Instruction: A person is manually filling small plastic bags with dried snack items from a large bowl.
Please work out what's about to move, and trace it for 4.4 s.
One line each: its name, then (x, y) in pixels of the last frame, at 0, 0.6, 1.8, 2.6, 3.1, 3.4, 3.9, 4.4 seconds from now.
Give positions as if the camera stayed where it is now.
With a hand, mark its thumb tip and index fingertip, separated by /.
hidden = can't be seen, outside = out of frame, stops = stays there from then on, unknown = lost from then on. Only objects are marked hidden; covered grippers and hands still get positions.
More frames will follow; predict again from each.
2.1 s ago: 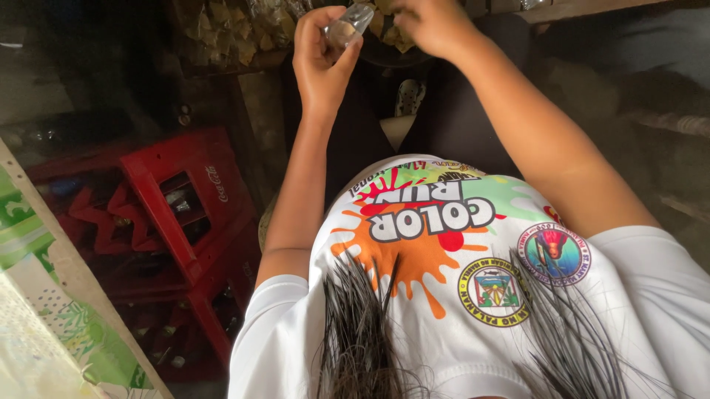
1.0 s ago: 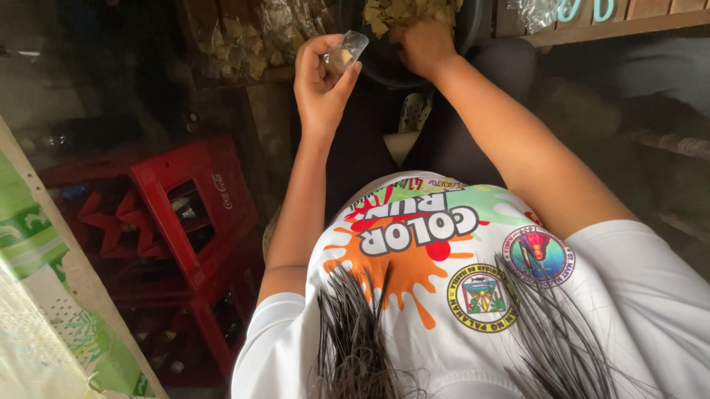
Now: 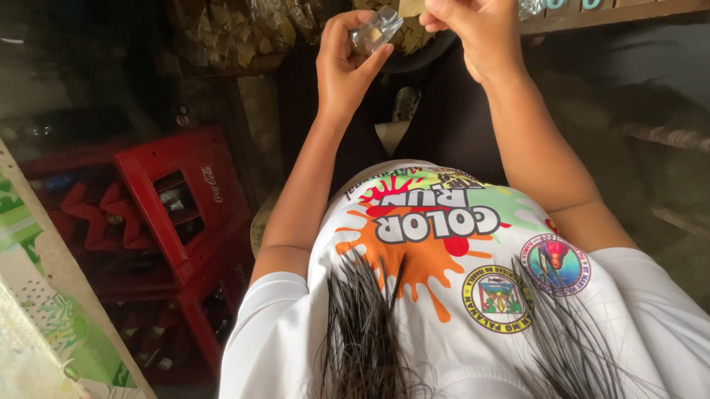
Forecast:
small clear plastic bag: (375, 31) (370, 45) (379, 40) (375, 50) (382, 51) (382, 44) (384, 35) (385, 47)
dried bay leaf: (412, 7) (399, 39) (379, 43) (371, 51) (376, 52) (373, 43) (377, 44) (382, 45)
left hand: (388, 46)/(373, 21) (381, 53)/(372, 29) (391, 59)/(380, 13) (387, 54)/(362, 20) (394, 54)/(368, 18) (393, 53)/(370, 6) (392, 44)/(377, 31) (394, 55)/(376, 27)
right hand: outside (412, 35)/(416, 33) (398, 33)/(402, 32) (398, 60)/(394, 46) (397, 48)/(400, 45) (404, 45)/(399, 33) (398, 45)/(399, 29) (399, 53)/(401, 37)

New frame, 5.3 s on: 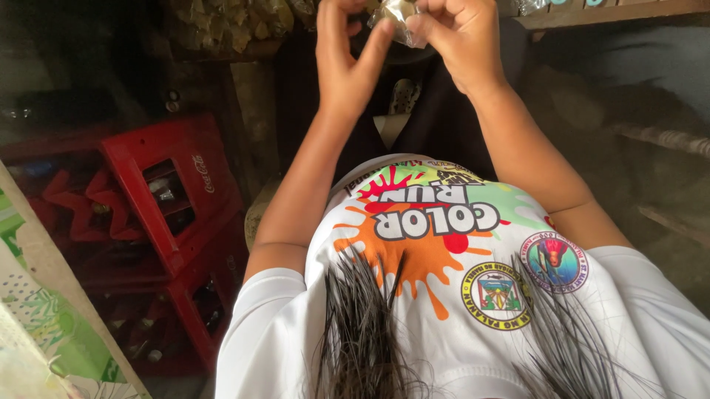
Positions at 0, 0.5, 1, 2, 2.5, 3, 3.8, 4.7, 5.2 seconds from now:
small clear plastic bag: (397, 21) (409, 38) (406, 34) (400, 32) (400, 29) (391, 21) (396, 18) (395, 35) hidden
left hand: (395, 24)/(382, 9) (396, 34)/(388, 36) (393, 30)/(387, 25) (387, 27)/(383, 21) (389, 31)/(386, 17) (381, 27)/(366, 26) (385, 23)/(368, 26) (392, 43)/(402, 19) unknown
right hand: (407, 17)/(421, 29) (403, 32)/(407, 27) (409, 26)/(405, 19) (402, 26)/(404, 33) (408, 20)/(409, 34) (402, 37)/(415, 6) (411, 15)/(414, 8) (399, 28)/(415, 26) (450, 8)/outside

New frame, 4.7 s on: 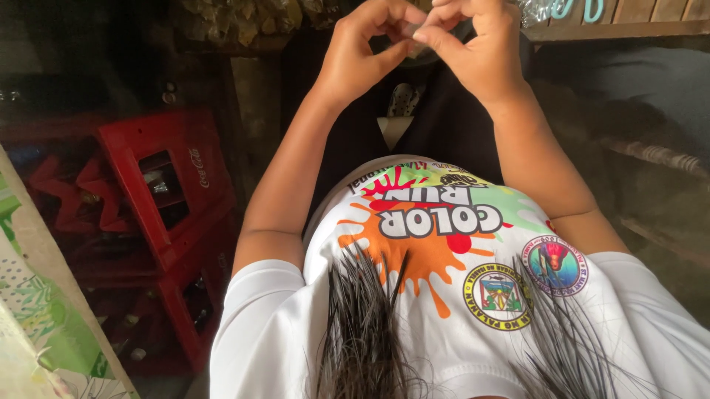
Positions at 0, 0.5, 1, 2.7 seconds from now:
right hand: (415, 28)/(432, 28) (463, 13)/(471, 0) (479, 19)/(478, 6) (514, 4)/outside

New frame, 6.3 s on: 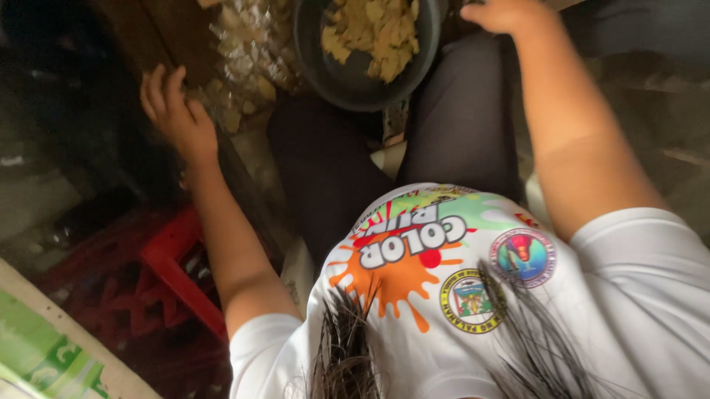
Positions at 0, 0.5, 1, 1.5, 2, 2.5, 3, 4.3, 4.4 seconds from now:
small clear plastic bag: hidden hidden outside (410, 37) (375, 89) (380, 108) (376, 120) (373, 155) (367, 155)
left hand: (189, 105)/(186, 73) (306, 84)/(314, 53) (438, 54)/(430, 29) (391, 56)/(388, 64) (378, 85)/(361, 101) (363, 107)/(367, 97) (375, 109)/(360, 121) (378, 129)/(351, 134) (379, 128)/(352, 132)
right hand: (462, 14)/(467, 3) outside (451, 31)/outside (414, 53)/(435, 4) (381, 82)/(378, 81) (376, 88)/(372, 91) (378, 107)/(369, 116) (374, 136)/(372, 136) (373, 141)/(378, 137)

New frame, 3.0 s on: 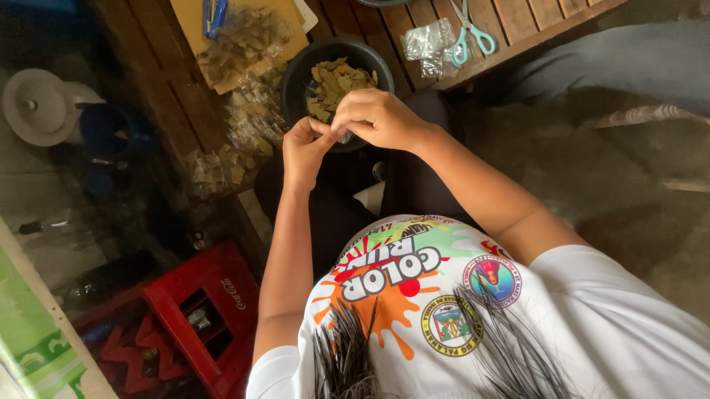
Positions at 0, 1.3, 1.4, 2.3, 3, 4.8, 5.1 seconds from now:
small clear plastic bag: (343, 134) (344, 163) (340, 165) (331, 128) (338, 128) hidden (326, 67)
left hand: (342, 126)/(331, 137) (346, 142)/(324, 148) (347, 141)/(325, 145) (334, 134)/(329, 137) (339, 131)/(338, 116) unknown
right hand: (343, 124)/(334, 128) (343, 148)/(341, 147) (344, 154)/(348, 149) (340, 135)/(340, 131) (350, 131)/(337, 128) unknown

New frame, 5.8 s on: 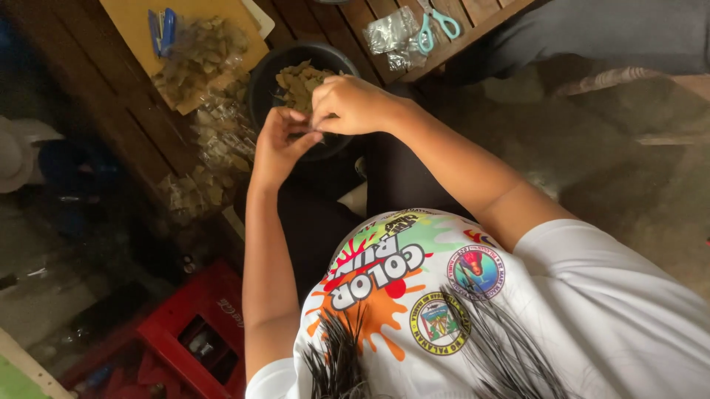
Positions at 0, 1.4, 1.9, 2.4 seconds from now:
small clear plastic bag: (315, 131) (258, 146) (254, 149) (252, 153)
left hand: (319, 135)/(303, 120) (279, 152)/(261, 136) (275, 157)/(258, 142) (272, 160)/(254, 144)
right hand: (318, 128)/(318, 132) (316, 91)/(316, 72) (327, 122)/(306, 106) (325, 88)/(328, 92)

